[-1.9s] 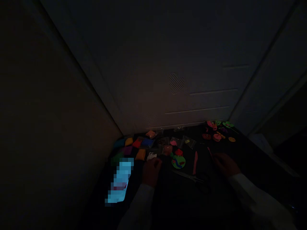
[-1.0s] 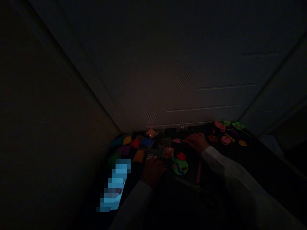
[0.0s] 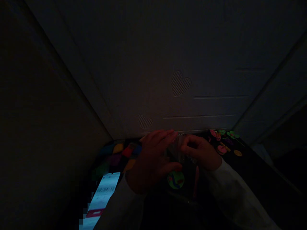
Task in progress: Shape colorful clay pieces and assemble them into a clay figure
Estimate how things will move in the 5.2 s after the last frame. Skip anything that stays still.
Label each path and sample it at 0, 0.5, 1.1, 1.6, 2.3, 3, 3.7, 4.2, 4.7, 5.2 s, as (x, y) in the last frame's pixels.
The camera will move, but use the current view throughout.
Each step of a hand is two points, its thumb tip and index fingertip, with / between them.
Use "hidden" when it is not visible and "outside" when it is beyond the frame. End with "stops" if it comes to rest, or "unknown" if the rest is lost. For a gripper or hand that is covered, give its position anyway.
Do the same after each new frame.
clear bag of pink clay: (177, 143) (172, 149) (177, 144) (174, 148) (172, 150) (175, 155) (170, 148) (168, 145) (173, 147) (172, 145)
left hand: (180, 164)/(177, 136) (177, 159)/(173, 139) (168, 142)/(167, 130) (170, 147)/(173, 144) (173, 149)/(170, 141) (173, 151)/(170, 147) (163, 142)/(161, 139) (163, 141)/(162, 137) (172, 146)/(172, 145) (168, 143)/(167, 142)
right hand: (180, 149)/(185, 150) (181, 146)/(185, 150) (190, 147)/(181, 142) (186, 151)/(179, 151) (181, 156)/(174, 147) (178, 157)/(176, 153) (186, 151)/(184, 148) (195, 134)/(188, 130) (184, 142)/(184, 145) (181, 144)/(179, 145)

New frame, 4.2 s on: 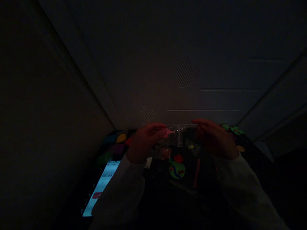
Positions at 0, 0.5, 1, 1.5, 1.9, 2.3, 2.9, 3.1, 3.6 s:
clear bag of pink clay: (173, 134) (178, 136) (177, 133) (176, 130) (174, 129) (181, 133) (179, 136) stops
clear bag of reddish-brown clay: (165, 153) (165, 153) (165, 153) (165, 153) (165, 153) (165, 153) (168, 148) (163, 140) hidden
clear bag of yellow clay: (191, 147) (191, 147) (191, 147) hidden hidden hidden hidden (193, 139) (171, 134)
left hand: (167, 131)/(166, 128) (176, 136)/(176, 135) (173, 133)/(172, 131) (169, 130)/(169, 128) (169, 128)/(168, 126) (169, 131)/(165, 125) (162, 151)/(166, 144) (157, 141)/(157, 139) (151, 146)/(150, 136)
right hand: (201, 125)/(193, 121) (188, 132)/(188, 136) (186, 135)/(184, 136) (183, 138)/(183, 141) (181, 138)/(181, 141) (183, 138)/(186, 142) (190, 139)/(190, 137) (192, 138)/(193, 136) (186, 130)/(184, 122)

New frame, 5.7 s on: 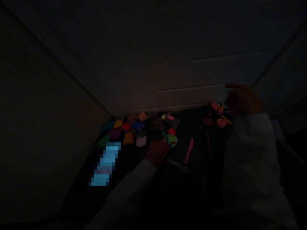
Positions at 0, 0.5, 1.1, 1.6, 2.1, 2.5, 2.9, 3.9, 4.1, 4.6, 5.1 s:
black-handled scissors: (185, 169) (185, 169) (185, 169) (185, 169) (185, 169) (185, 169) (185, 169) (194, 160) (182, 151) stops
pink plastic clay knife: (189, 150) (189, 150) (189, 150) (189, 150) (189, 150) (189, 150) (189, 150) (195, 146) stops
left hand: (169, 148)/(168, 148) (172, 149)/(173, 140) (174, 149)/(173, 140) (175, 149)/(173, 141) (159, 141)/(158, 136) (150, 140)/(150, 137) (145, 146)/(145, 142) (192, 165)/(194, 156) (161, 147)/(163, 145) (158, 155)/(162, 159) (158, 155)/(161, 158)
right hand: (229, 94)/(225, 87) (198, 103)/(196, 102) (171, 131)/(170, 130) (171, 133)/(171, 132) (170, 129)/(170, 128) (170, 129)/(169, 126) (187, 113)/(183, 110) (209, 126)/(209, 131) (187, 130)/(192, 130) (173, 157)/(175, 158) (177, 150)/(175, 149)

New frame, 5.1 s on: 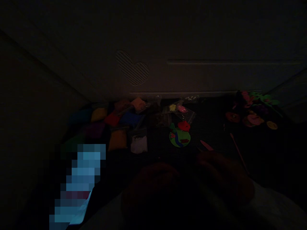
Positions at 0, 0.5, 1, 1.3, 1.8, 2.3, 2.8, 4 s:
left hand: (173, 174)/(177, 176) (200, 174)/(203, 179) (204, 187)/(206, 187) (205, 187)/(207, 189) (205, 189)/(207, 190) (205, 190)/(207, 190) (205, 188)/(206, 188) (204, 187)/(206, 187)
right hand: (201, 163)/(195, 160) (223, 148)/(213, 141) (229, 138)/(222, 139) (230, 138)/(231, 143) (233, 134)/(231, 130) (243, 131)/(239, 120) (231, 138)/(234, 141) (217, 151)/(218, 145)

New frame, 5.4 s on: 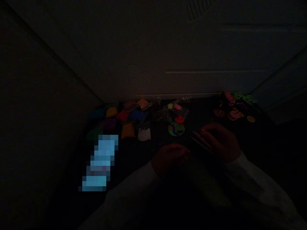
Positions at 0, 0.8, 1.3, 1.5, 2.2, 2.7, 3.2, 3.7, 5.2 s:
small pink clay piece: hidden (194, 136) (197, 137) (198, 137) (202, 138) (200, 140) (189, 148) (180, 155) (181, 150)
left hand: (187, 150)/(189, 152) (183, 147)/(185, 151) (185, 147)/(186, 151) (185, 147)/(186, 151) (185, 148)/(186, 151) (182, 146)/(184, 149) (145, 125)/(147, 126) (141, 124)/(144, 126) (144, 127)/(147, 128)
right hand: (202, 133)/(201, 133) (193, 140)/(191, 137) (197, 137)/(193, 133) (197, 139)/(196, 138) (195, 142)/(200, 139) (195, 142)/(201, 142) (176, 159)/(182, 155) (188, 167)/(185, 150) (188, 161)/(182, 143)

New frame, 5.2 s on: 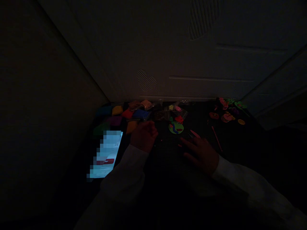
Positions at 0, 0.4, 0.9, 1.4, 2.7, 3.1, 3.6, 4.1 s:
small pink clay piece: (180, 146) (179, 145) (176, 151) (176, 152) (173, 158) (175, 151) hidden hidden
right hand: (186, 155)/(181, 139) (181, 147)/(180, 144) (183, 155)/(181, 146) (186, 148)/(183, 141) (180, 177)/(171, 155) (180, 160)/(174, 145) (180, 168)/(172, 151) (180, 168)/(172, 150)

